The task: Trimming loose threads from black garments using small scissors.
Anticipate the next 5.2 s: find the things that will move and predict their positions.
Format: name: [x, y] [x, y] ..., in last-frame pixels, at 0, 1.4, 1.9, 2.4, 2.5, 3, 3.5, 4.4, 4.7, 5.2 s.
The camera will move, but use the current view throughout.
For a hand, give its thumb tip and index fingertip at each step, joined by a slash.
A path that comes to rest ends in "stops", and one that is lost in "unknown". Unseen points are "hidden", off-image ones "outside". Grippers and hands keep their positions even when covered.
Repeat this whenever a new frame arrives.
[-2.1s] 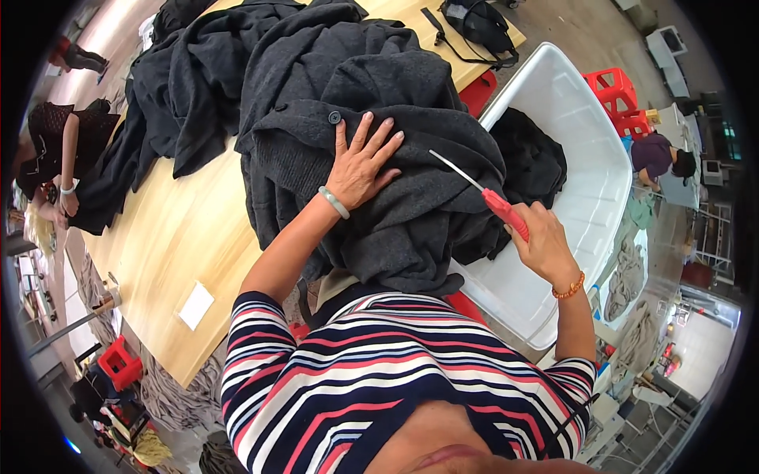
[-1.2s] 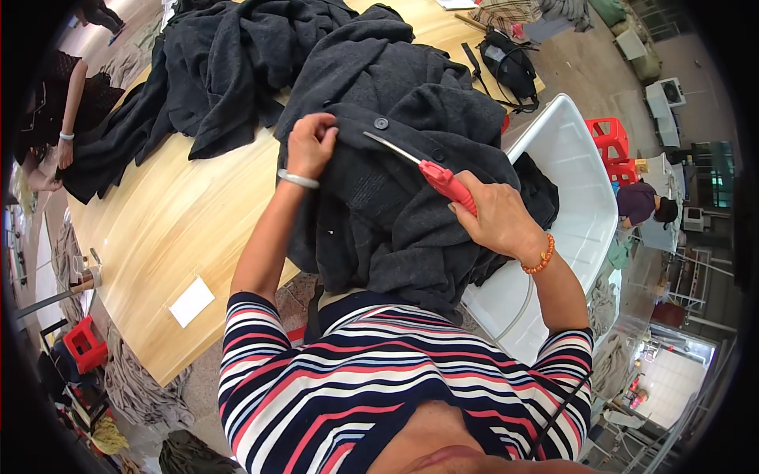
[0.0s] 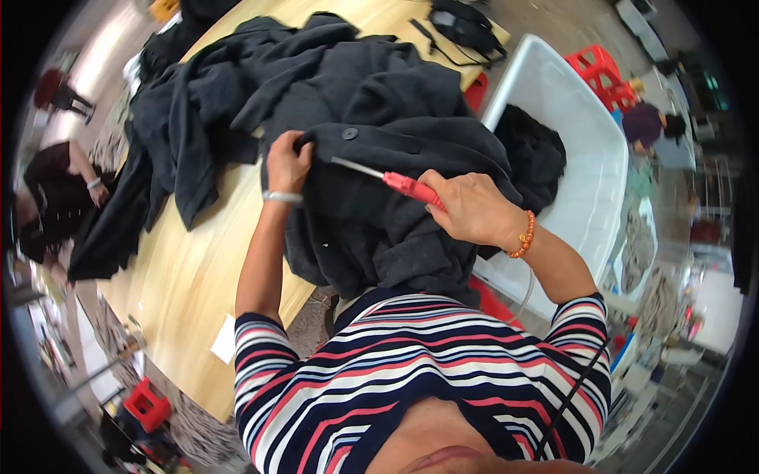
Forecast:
red air blow gun with metal nozzle: [406, 185] [558, 145] [491, 129] [438, 165] [443, 162] [505, 183] [394, 262] [424, 294] [441, 307] [455, 316]
black buttoned cardigan: [385, 190] hidden [162, 176] [162, 203] stops
black buttoned cardigan: hidden hidden [391, 147] [402, 125] [407, 121] [434, 149] [416, 162] [388, 204] [403, 214] [392, 200]
right hand: [434, 203]/[432, 180] [548, 159]/[543, 152] [479, 149]/[482, 160] [428, 187]/[438, 178] [438, 182]/[442, 177] [481, 210]/[479, 203] [406, 279]/[402, 270] [432, 311]/[439, 304] [450, 321]/[454, 311] [462, 328]/[466, 320]

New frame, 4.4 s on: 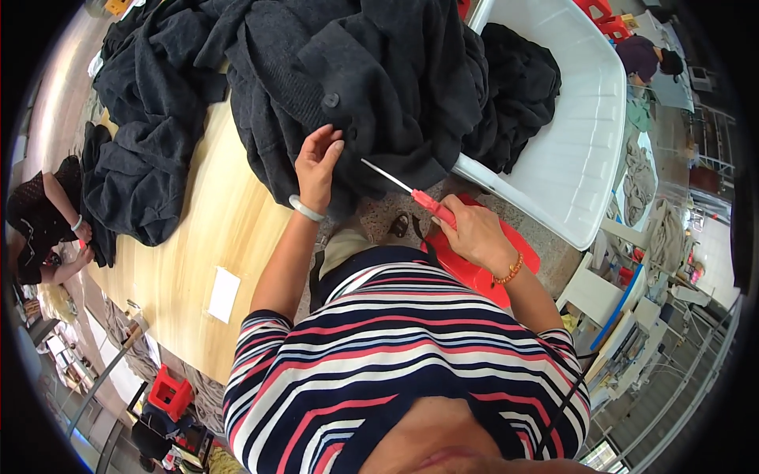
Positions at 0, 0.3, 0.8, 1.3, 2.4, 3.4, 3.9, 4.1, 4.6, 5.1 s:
red air blow gun with metal nozzle: [428, 203] [449, 218] [466, 228] [477, 239] [504, 232] [435, 22] [428, 36] [428, 37] [450, 63] [476, 104]
black buttoned cardigan: [374, 101] [384, 104] [369, 98] [369, 99] [388, 89] [216, 175] [185, 182] [174, 185] [146, 192] [146, 192]
black buttoned cardigan: hidden hidden hidden hidden hidden hidden [308, 20] [308, 20] [308, 20] [323, 75]
left hand: [337, 142]/[333, 127] [367, 163]/[347, 154] [369, 156]/[362, 151] [368, 163]/[376, 156] [400, 201]/[395, 191] [103, 223]/[95, 217] unknown
right hand: [439, 220]/[447, 213] [461, 233]/[464, 221] [476, 242]/[479, 232] [488, 256]/[495, 249] [502, 248]/[506, 242] [412, 45]/[428, 46] [405, 59]/[429, 58] [406, 62]/[429, 60] [436, 86]/[443, 85] [463, 125]/[467, 125]

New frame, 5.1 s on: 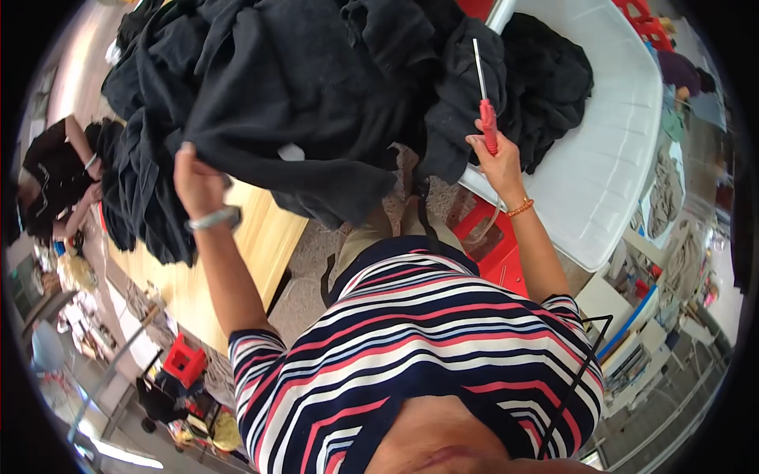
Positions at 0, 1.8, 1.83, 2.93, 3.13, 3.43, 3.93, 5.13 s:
red air blow gun with metal nozzle: [487, 117] [481, 128] [482, 127] [451, 62] [479, 65] [457, 39] [394, 5] [453, 11]
black buttoned cardigan: [302, 107] [310, 88] [310, 88] [291, 63] [277, 44] [298, 84] [302, 81] [348, 73]
left hand: [191, 140]/[195, 137] [253, 146]/[238, 141] [248, 125]/[229, 119] [247, 32]/[227, 10] [308, 121]/[311, 83] [288, 78]/[277, 31] [209, 84]/[210, 56] [346, 74]/[347, 72]
right hand: [471, 140]/[476, 139] [479, 152]/[475, 138] [478, 151]/[475, 139] [442, 85]/[443, 69] [462, 83]/[465, 72] [436, 59]/[441, 45] [386, 35]/[392, 20] [435, 56]/[448, 54]

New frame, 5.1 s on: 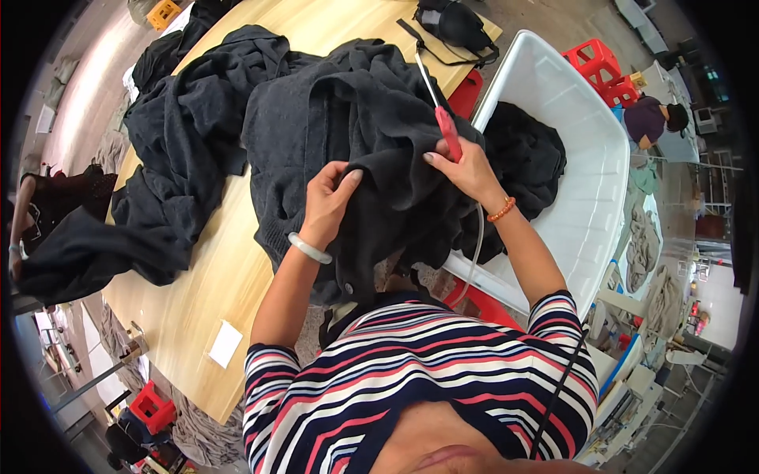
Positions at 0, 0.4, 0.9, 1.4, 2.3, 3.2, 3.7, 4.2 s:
red air blow gun with metal nozzle: [446, 123] [404, 83] [424, 32] [442, 140] [451, 208] [487, 235] [513, 247] [484, 235]
black buttoned cardigan: [356, 172] [338, 156] [345, 156] [347, 167] [347, 167] [352, 158] [234, 155] [262, 216]
left hand: [359, 177]/[359, 174] [353, 218]/[353, 204] [349, 223]/[350, 221] [386, 143]/[368, 110] [385, 212]/[376, 178] [414, 154]/[375, 104] [91, 169]/[66, 145] [144, 203]/[132, 198]
right hand: [429, 164]/[439, 161] [395, 114]/[404, 106] [426, 45]/[445, 46] [458, 160]/[463, 147] [469, 229]/[475, 212] [482, 253]/[483, 236] [508, 260]/[505, 247] [483, 248]/[478, 236]

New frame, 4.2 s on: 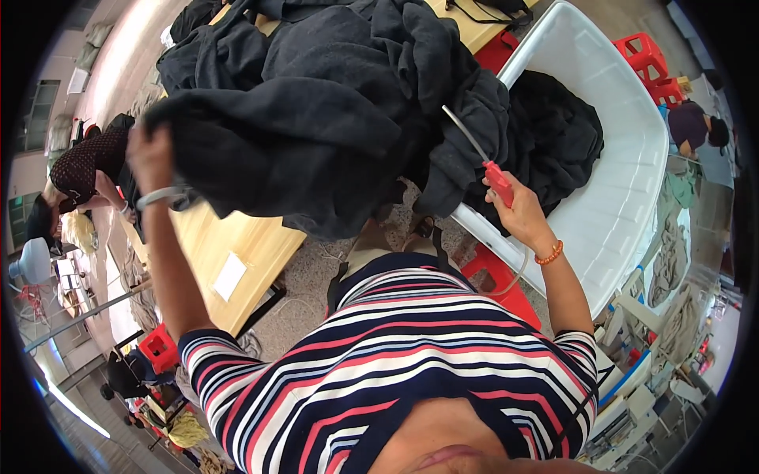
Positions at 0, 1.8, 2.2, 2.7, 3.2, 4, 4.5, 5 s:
red air blow gun with metal nozzle: [496, 178] [428, 141] [452, 111] [497, 111] [499, 101] [482, 96] [389, 119] [334, 121]
black buttoned cardigan: [279, 148] [200, 93] stops
black buttoned cardigan: [332, 53] [332, 53] [332, 53] [332, 53] [344, 66] [324, 103] [316, 162] [287, 166]
left hand: [160, 123]/[151, 120] [316, 125]/[322, 85] [346, 45]/[349, 44] [404, 21]/[415, 23] [325, 41]/[305, 31] [300, 139]/[310, 112] [259, 210]/[260, 191] [267, 218]/[266, 205]
right hand: [493, 192]/[490, 179] [421, 155]/[430, 133] [444, 125]/[456, 100] [488, 115]/[491, 101] [491, 106]/[491, 94] [474, 104]/[468, 89] [390, 133]/[376, 109] [337, 138]/[333, 121]

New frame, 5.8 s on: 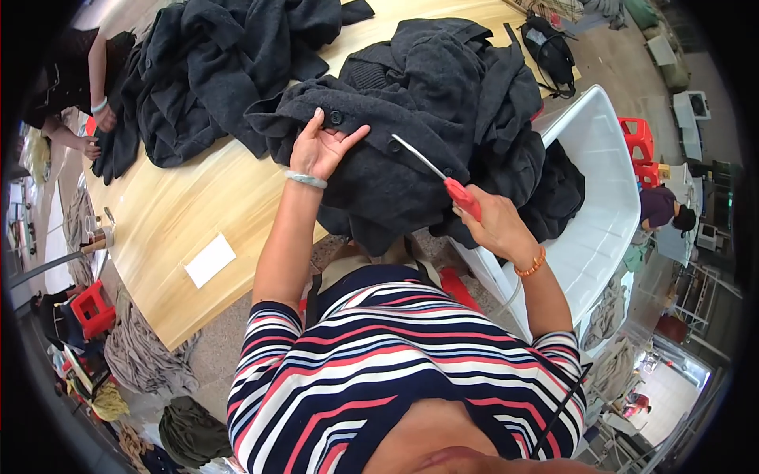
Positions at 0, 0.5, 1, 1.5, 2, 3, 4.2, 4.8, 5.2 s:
red air blow gun with metal nozzle: [460, 194] [442, 200] [444, 215] [469, 242] [487, 242] [490, 222] [517, 189] [512, 181] [517, 174]
black buttoned cardigan: [362, 154] [365, 146] [358, 150] [357, 147] [353, 142] [345, 163] [279, 26] [281, 3] [281, 3]
left hand: [322, 109]/[339, 103] [366, 112]/[369, 119] [369, 115]/[377, 120] [427, 145]/[426, 152] [454, 161]/[449, 162] [273, 149]/[272, 147] outside [448, 49]/[437, 43] [453, 62]/[449, 49]
right hand: [458, 211]/[462, 200] [442, 219]/[448, 208] [445, 233]/[452, 219] [467, 259]/[474, 248] [483, 255]/[489, 248] [485, 233]/[484, 224] [513, 196]/[512, 188] [507, 188]/[508, 180] [512, 179]/[512, 171]

